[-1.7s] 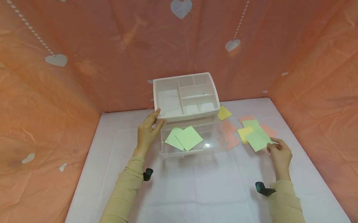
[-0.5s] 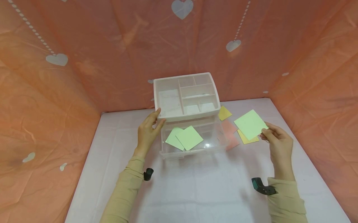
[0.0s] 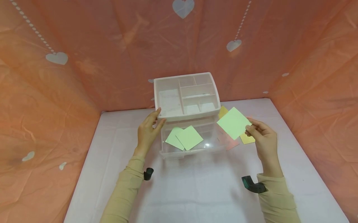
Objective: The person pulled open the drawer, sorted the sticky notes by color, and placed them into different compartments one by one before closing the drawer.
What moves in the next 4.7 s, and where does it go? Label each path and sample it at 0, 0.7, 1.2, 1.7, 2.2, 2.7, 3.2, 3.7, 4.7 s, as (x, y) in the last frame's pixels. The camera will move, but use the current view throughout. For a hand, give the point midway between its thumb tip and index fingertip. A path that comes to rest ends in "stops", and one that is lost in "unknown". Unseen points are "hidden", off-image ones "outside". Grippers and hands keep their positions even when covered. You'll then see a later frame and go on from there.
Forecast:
green sticky note: (234, 123) (204, 130) (199, 133) stops
right hand: (244, 123) (212, 127) (207, 126) (207, 128) (206, 129) (206, 128) (217, 118) (245, 112) (260, 125)

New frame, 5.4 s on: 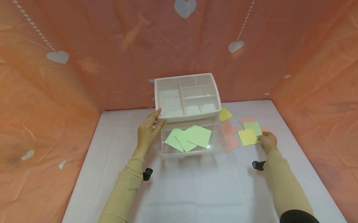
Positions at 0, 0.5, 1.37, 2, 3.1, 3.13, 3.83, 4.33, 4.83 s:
green sticky note: (253, 128) (253, 129) (250, 130) (249, 129) (248, 127) (248, 126) (255, 121) (254, 116) (250, 110)
right hand: (259, 136) (259, 137) (255, 139) (256, 140) (252, 134) (252, 134) (259, 128) (259, 122) (257, 117)

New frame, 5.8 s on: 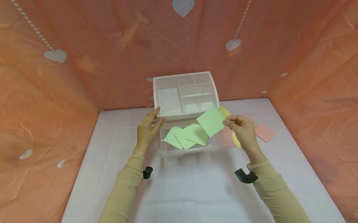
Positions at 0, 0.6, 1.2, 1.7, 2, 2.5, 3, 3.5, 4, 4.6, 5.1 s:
green sticky note: (212, 121) (202, 131) (201, 133) (202, 134) (203, 133) (203, 133) (203, 133) (203, 133) (203, 133) hidden hidden
clear plastic drawer: (192, 139) (192, 139) (192, 139) (192, 139) (192, 139) (192, 139) (192, 139) (192, 137) (191, 133) (188, 124) (188, 119)
right hand: (222, 121) (209, 128) (210, 130) (208, 129) (204, 131) (200, 145) (192, 156) (195, 150) (193, 145) (192, 130) (189, 126)

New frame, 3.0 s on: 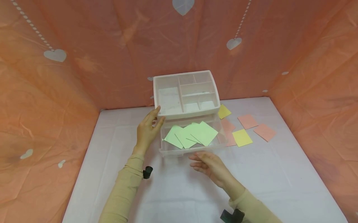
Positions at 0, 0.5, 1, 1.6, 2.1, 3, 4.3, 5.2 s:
clear plastic drawer: (192, 138) (192, 137) (191, 133) (189, 124) (188, 118) stops
clear plastic drawer: hidden hidden hidden hidden (183, 129) (183, 129) (187, 131) (189, 136)
right hand: (193, 155) (196, 150) (194, 144) (193, 129) (190, 125) (193, 130) (194, 134) (197, 139)

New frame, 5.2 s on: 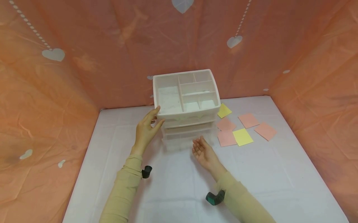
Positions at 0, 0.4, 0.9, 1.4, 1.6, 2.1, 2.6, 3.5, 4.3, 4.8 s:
clear plastic drawer: (189, 136) (189, 139) (189, 142) (189, 143) (189, 144) (190, 145) stops
right hand: (197, 138) (198, 142) (196, 148) (196, 153) (196, 154) (196, 155) (197, 157) (197, 159) (192, 165) (225, 128)

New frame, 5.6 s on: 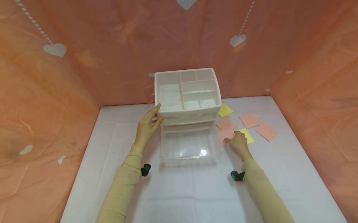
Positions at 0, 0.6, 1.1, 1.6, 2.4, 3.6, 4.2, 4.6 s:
pink sticky note: (226, 137) (226, 137) (226, 138) (223, 141) (231, 135) (227, 127) (199, 134) (182, 140)
right hand: (228, 136) (227, 140) (232, 135) (227, 143) (235, 137) (233, 128) (205, 129) (187, 135)

